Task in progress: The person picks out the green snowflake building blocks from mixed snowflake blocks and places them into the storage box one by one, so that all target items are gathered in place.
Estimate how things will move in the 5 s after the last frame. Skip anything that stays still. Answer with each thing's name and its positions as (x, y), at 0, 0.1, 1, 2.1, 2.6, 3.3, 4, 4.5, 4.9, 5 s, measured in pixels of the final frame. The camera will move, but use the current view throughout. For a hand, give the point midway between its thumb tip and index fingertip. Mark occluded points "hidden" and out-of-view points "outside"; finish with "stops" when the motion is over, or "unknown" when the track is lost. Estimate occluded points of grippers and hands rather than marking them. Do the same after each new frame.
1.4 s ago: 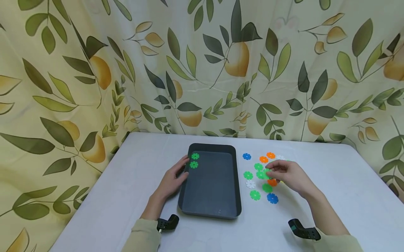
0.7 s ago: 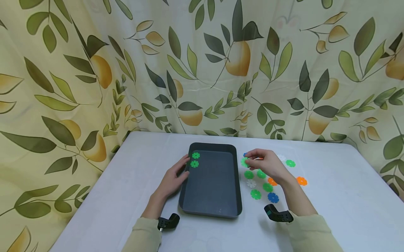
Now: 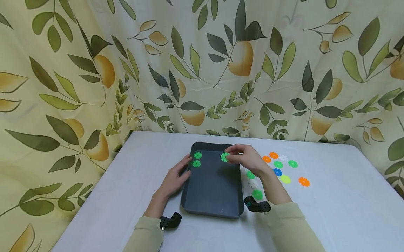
green snowflake block: (225, 157) (222, 157) (206, 165) (196, 171) stops
right hand: (233, 155) (230, 155) (213, 161) (206, 168) (206, 168) (206, 166) (211, 162) (222, 161) (232, 165) (234, 166)

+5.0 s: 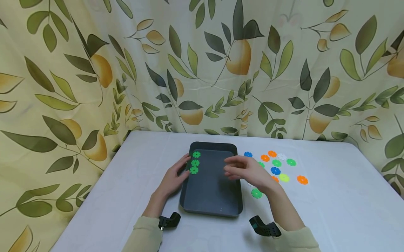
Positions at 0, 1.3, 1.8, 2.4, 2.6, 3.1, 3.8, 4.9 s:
right hand: (232, 165) (266, 177) (266, 181) (264, 185) (263, 187) (262, 191) (261, 192) (258, 192)

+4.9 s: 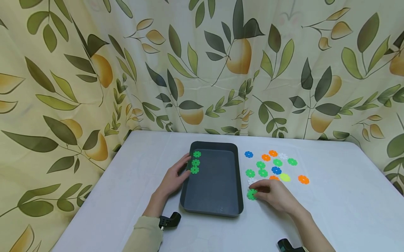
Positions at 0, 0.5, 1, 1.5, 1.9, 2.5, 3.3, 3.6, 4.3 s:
green snowflake block: (252, 194) (253, 190) (249, 176) (236, 167) (222, 162) (207, 161) (197, 171) (195, 175) (195, 178)
right hand: (259, 192) (261, 187) (257, 173) (245, 164) (231, 159) (216, 159) (207, 169) (206, 173) (204, 176)

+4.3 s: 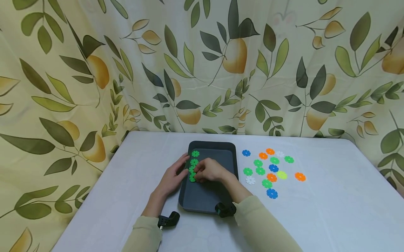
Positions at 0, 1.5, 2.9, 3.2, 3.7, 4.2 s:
right hand: (202, 175) (206, 170) (251, 161) (258, 164) (268, 171) (272, 178)

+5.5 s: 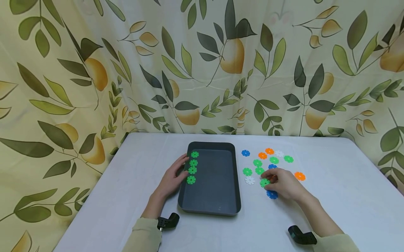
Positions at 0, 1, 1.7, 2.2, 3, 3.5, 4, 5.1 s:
green snowflake block: (265, 183) (261, 178) (250, 166) (235, 162) (206, 165) (198, 173) (194, 181) (189, 189)
right hand: (270, 183) (268, 175) (257, 164) (243, 159) (214, 163) (207, 169) (202, 178) (199, 183)

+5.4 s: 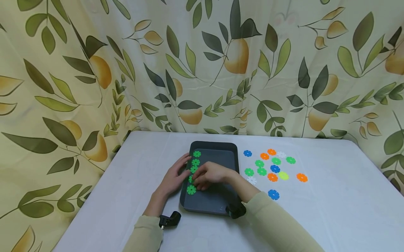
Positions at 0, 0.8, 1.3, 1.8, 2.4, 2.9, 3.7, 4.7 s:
right hand: (201, 181) (205, 176) (216, 168) (230, 163) (250, 158) (258, 159) (257, 165) (254, 170)

